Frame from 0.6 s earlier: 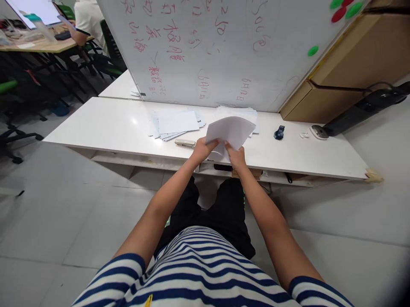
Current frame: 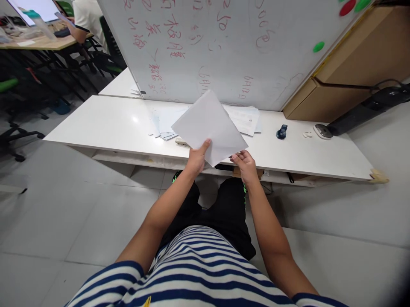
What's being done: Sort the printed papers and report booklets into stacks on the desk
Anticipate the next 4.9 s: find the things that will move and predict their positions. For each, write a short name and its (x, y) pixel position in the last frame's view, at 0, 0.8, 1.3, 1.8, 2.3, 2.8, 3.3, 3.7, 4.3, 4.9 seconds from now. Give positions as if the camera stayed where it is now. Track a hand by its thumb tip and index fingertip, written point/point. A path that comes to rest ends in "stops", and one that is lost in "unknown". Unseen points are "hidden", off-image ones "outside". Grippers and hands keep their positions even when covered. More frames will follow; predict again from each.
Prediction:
plain white paper set: (209, 128) (224, 141) (218, 164) (213, 165) (211, 165) (211, 166) (225, 169) (224, 169) (217, 142) (179, 122)
left hand: (210, 138)/(205, 133) (222, 153)/(221, 149) (184, 151)/(194, 141) (185, 150)/(195, 141) (184, 150)/(195, 142) (184, 146)/(193, 139) (182, 141)/(182, 135) stops
right hand: (233, 154)/(235, 148) (235, 154)/(236, 149) (229, 170)/(230, 167) (224, 169)/(224, 166) (221, 169)/(221, 166) (221, 170)/(222, 167) (235, 173)/(237, 171) (235, 173)/(237, 171) (231, 148)/(234, 143) (192, 120)/(194, 119)

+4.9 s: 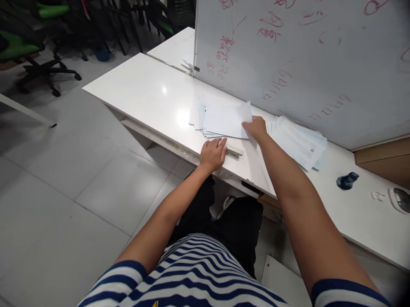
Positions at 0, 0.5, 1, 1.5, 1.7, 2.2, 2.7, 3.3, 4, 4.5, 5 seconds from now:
white printed paper set with QR code: (298, 142) (298, 142) (299, 140) (304, 144) (304, 144) (274, 170) (252, 189) (258, 197) (262, 198) (256, 201) (297, 191)
left hand: (225, 148)/(227, 138) (225, 148)/(227, 138) (225, 146)/(226, 137) (226, 146)/(226, 137) (225, 146)/(226, 137) (226, 146)/(227, 136) (230, 179)/(234, 182) (237, 187)/(230, 186) (232, 193)/(227, 185) (239, 199)/(238, 194) (268, 189)/(264, 181)
right hand: (242, 123)/(244, 121) (255, 119)/(267, 111) (290, 156)/(294, 149) (298, 157)/(294, 155) (297, 158)/(292, 157) (286, 185)/(281, 179) (264, 210)/(261, 203) (273, 209)/(273, 204) (281, 215)/(276, 209) (266, 218)/(266, 205) (304, 200)/(305, 190)

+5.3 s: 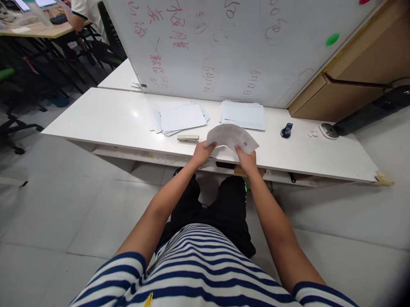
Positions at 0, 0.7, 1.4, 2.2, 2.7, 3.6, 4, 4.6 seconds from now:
white printed paper set with QR code: (231, 138) (230, 141) (218, 159) (215, 157) (215, 156) (225, 162) (241, 168) (242, 170)
left hand: (217, 141)/(216, 144) (214, 145)/(214, 148) (197, 124)/(198, 125) (198, 129)/(198, 130) (199, 130)/(199, 129) (197, 127)/(199, 126) (200, 128)/(200, 128) (197, 188)/(193, 177)
right hand: (237, 143)/(239, 140) (235, 150)/(235, 147) (228, 163)/(227, 158) (225, 161)/(224, 158) (225, 160)/(224, 156) (236, 165)/(235, 161) (252, 174)/(249, 166) (253, 178)/(251, 169)

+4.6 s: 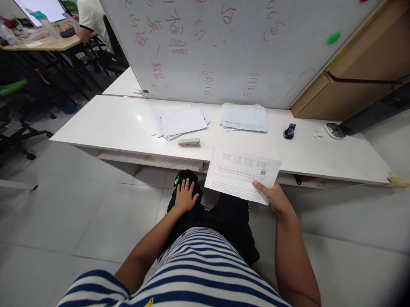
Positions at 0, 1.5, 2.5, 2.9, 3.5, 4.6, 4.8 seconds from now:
white printed paper set with QR code: (242, 175) (177, 119) (184, 120) stops
pale blue report set with black logo: (244, 117) (244, 117) (245, 120) (239, 120) (232, 142) (227, 158) (228, 158)
left hand: (199, 192)/(195, 181) (178, 165)/(179, 153) (182, 161)/(180, 152) (182, 162)/(179, 152) (191, 156)/(204, 155) (211, 161)/(214, 164) (212, 162)/(214, 166)
right hand: (254, 182)/(252, 173) (194, 126)/(197, 119) (239, 129)/(237, 130) (239, 129)/(240, 133) (239, 155)/(237, 150) (237, 139)/(239, 134) (246, 138)/(246, 134)

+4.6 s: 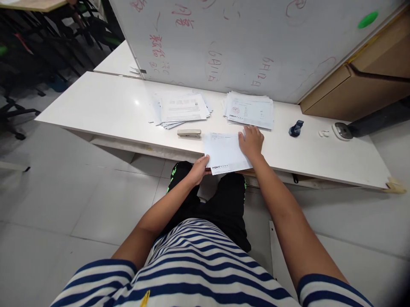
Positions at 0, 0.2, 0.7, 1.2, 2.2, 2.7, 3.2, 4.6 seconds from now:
pale blue report set with black logo: (227, 152) (228, 153) (237, 170) (270, 174) (240, 176) (241, 170) (245, 166) (235, 135)
pale blue sheet with red stamp: hidden hidden (206, 156) (237, 132) (235, 109) stops
left hand: (211, 154)/(214, 158) (212, 156)/(213, 160) (213, 166)/(211, 167) (229, 134)/(222, 136) (211, 160)/(215, 169) (212, 169)/(213, 164) (208, 166)/(211, 165) (218, 139)/(217, 137)
right hand: (240, 133)/(243, 127) (250, 132)/(250, 128) (249, 176)/(248, 174) (274, 189)/(275, 187) (255, 189)/(259, 181) (262, 186)/(256, 183) (266, 183)/(260, 179) (245, 143)/(245, 140)

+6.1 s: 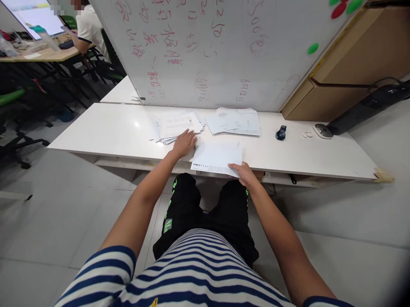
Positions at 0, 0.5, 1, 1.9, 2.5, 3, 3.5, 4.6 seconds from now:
pale blue report set with black logo: (217, 158) (215, 160) (215, 158) (245, 173) (251, 173) (246, 170) (214, 135) (183, 124)
right hand: (227, 164)/(228, 163) (225, 166)/(226, 164) (225, 166)/(227, 164) (255, 182)/(257, 175) (261, 182)/(263, 175) (255, 181)/(259, 176) (224, 144)/(228, 137) (231, 133)/(236, 123)

